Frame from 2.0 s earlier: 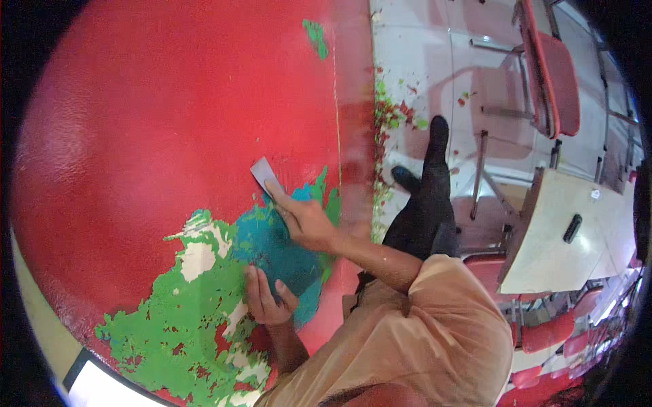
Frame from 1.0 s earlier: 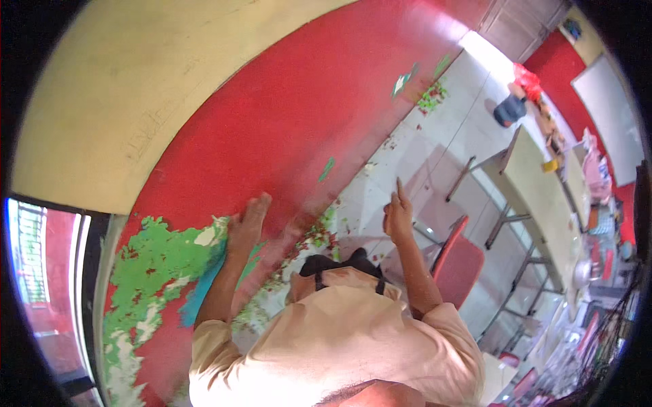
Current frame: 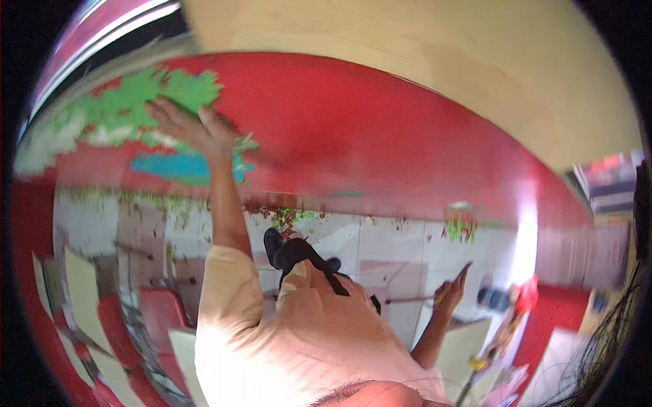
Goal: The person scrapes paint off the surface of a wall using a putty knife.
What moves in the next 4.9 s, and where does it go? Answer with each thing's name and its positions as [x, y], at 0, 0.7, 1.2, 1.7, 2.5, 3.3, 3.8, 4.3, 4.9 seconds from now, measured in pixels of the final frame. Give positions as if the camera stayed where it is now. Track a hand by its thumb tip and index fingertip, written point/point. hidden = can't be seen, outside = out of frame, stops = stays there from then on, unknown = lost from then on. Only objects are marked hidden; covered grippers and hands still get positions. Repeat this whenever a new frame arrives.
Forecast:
metal putty knife: [461, 277] [435, 223] [433, 221] [427, 228] [433, 224] [411, 225] [239, 193] [224, 167] [215, 161]
left hand: [228, 107]/[181, 99] [279, 128]/[262, 112] [247, 143]/[221, 139] [268, 141]/[254, 140] [282, 145]/[282, 147] [324, 203]/[321, 204] [239, 183]/[260, 189] [230, 161]/[231, 180] [224, 157]/[220, 177]
right hand: [456, 277]/[462, 265] [437, 226]/[440, 210] [436, 226]/[436, 210] [429, 228]/[428, 208] [434, 228]/[432, 215] [407, 237]/[412, 218] [234, 228]/[250, 199] [203, 194]/[218, 177] [192, 185]/[212, 170]

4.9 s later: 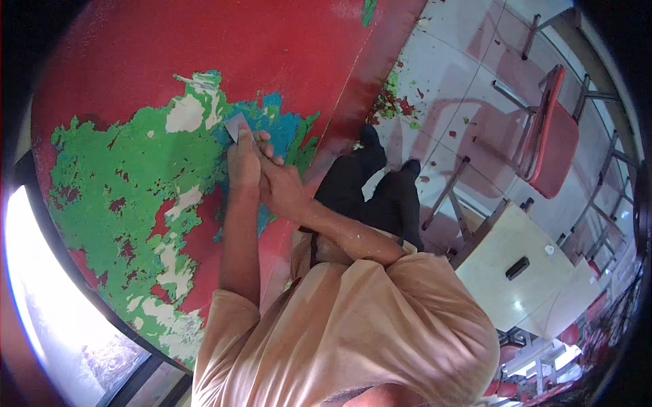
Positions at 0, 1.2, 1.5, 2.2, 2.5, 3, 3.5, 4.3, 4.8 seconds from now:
metal putty knife: [244, 137] [290, 49] [290, 45] outside outside outside hidden hidden outside
left hand: [243, 124]/[269, 137] [267, 101]/[294, 98] [256, 97]/[271, 90] [197, 47]/[139, 41] [197, 53]/[147, 46] outside unknown
right hand: [263, 176]/[255, 144] [297, 60]/[304, 34] [291, 64]/[294, 42] outside outside outside unknown

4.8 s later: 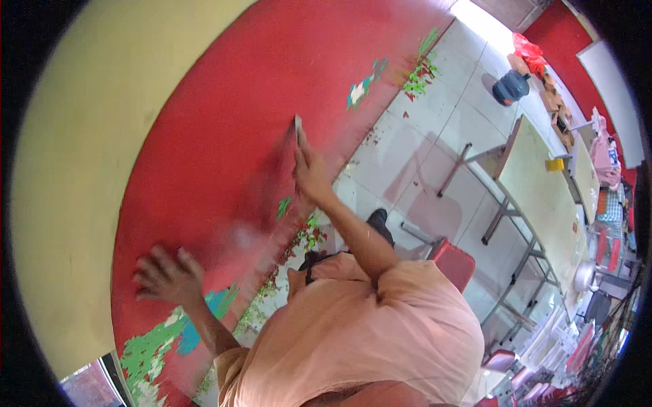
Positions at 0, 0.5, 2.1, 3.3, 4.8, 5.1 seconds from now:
metal putty knife: [301, 133] [278, 161] [339, 74] [198, 299] [191, 298] [200, 307]
left hand: [180, 251]/[153, 244] [162, 316]/[140, 321] [196, 271]/[175, 284] [197, 303]/[210, 304] [195, 305]/[210, 314] [199, 307]/[215, 313]
right hand: [301, 148]/[306, 124] [269, 169]/[275, 147] [330, 84]/[331, 68] [224, 315]/[217, 312] [221, 314]/[212, 308] [228, 317]/[221, 313]

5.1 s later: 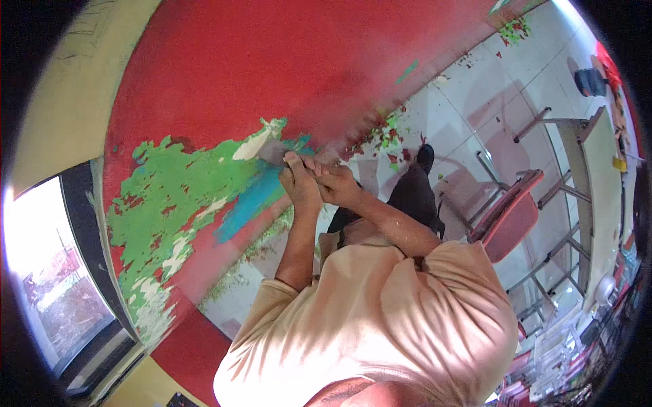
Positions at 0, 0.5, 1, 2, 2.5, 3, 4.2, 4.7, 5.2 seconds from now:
metal putty knife: [282, 157] [283, 159] [287, 168] [289, 158] [285, 184] [285, 158] [286, 152] [315, 134] [336, 113]
left hand: [287, 151]/[307, 167] [283, 153]/[306, 167] [292, 169]/[308, 178] [285, 151]/[285, 147] [276, 170]/[290, 172] [193, 251]/[182, 238] [193, 243]/[176, 233] [194, 228]/[177, 223] [229, 185]/[204, 172]
right hand: [315, 182]/[310, 173] [309, 180]/[300, 172] [298, 206]/[295, 186] [291, 191]/[275, 192] [296, 204]/[285, 203] [274, 184]/[284, 160] [273, 176]/[281, 151] [307, 154]/[315, 128] [325, 134]/[332, 109]

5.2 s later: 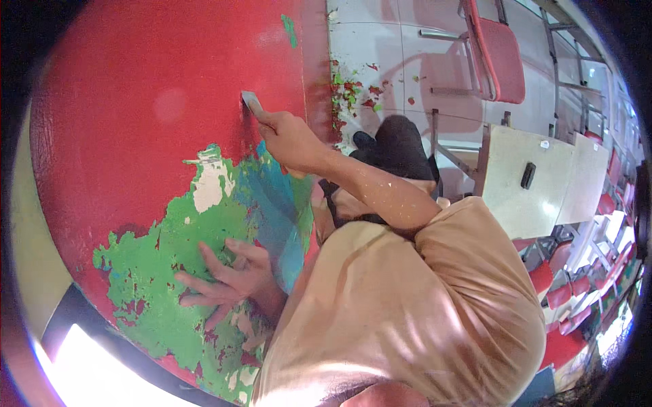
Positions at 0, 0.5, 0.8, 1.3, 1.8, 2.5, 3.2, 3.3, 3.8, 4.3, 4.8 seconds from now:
metal putty knife: [258, 109] [260, 35] outside outside outside [262, 45] [261, 3] [260, 3] outside outside outside
left hand: [227, 241]/[198, 249] [221, 158]/[184, 158] [215, 98]/[164, 98] [188, 84]/[148, 90] [193, 80]/[157, 84] [211, 49]/[200, 39] [264, 42]/[271, 40] [257, 39]/[270, 35] [260, 0]/outside outside outside
right hand: [267, 131]/[253, 110] [263, 49]/[257, 27] [267, 17]/[258, 11] outside [291, 13]/outside [266, 64]/[259, 39] [262, 17]/[256, 2] [262, 18]/[257, 3] outside outside outside

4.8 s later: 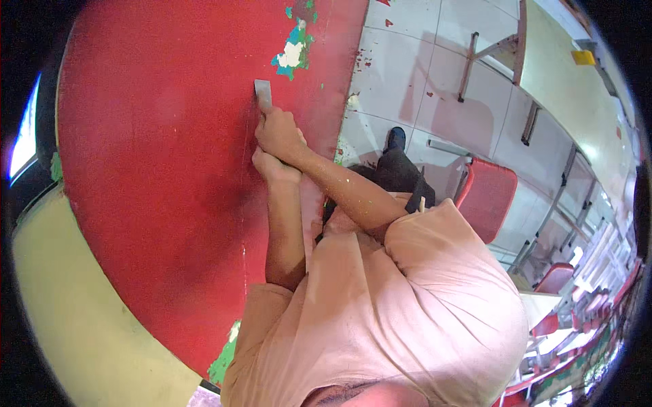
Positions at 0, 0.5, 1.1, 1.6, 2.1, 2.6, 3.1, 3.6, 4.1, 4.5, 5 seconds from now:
metal putty knife: [265, 103] [273, 80] [278, 46] outside outside hidden [307, 29] [289, 46] [289, 50] [292, 50] [292, 42]
left hand: [262, 134]/[278, 118] [269, 110]/[284, 94] [270, 76]/[280, 62] [296, 2]/outside [268, 67]/[263, 69] outside [312, 32]/[324, 32] [290, 54]/[301, 55] [289, 56]/[301, 58] [293, 54]/[304, 57] [287, 42]/[293, 45]
right hand: [266, 121]/[264, 106] [273, 95]/[271, 85] [278, 56]/[276, 43] outside outside unknown

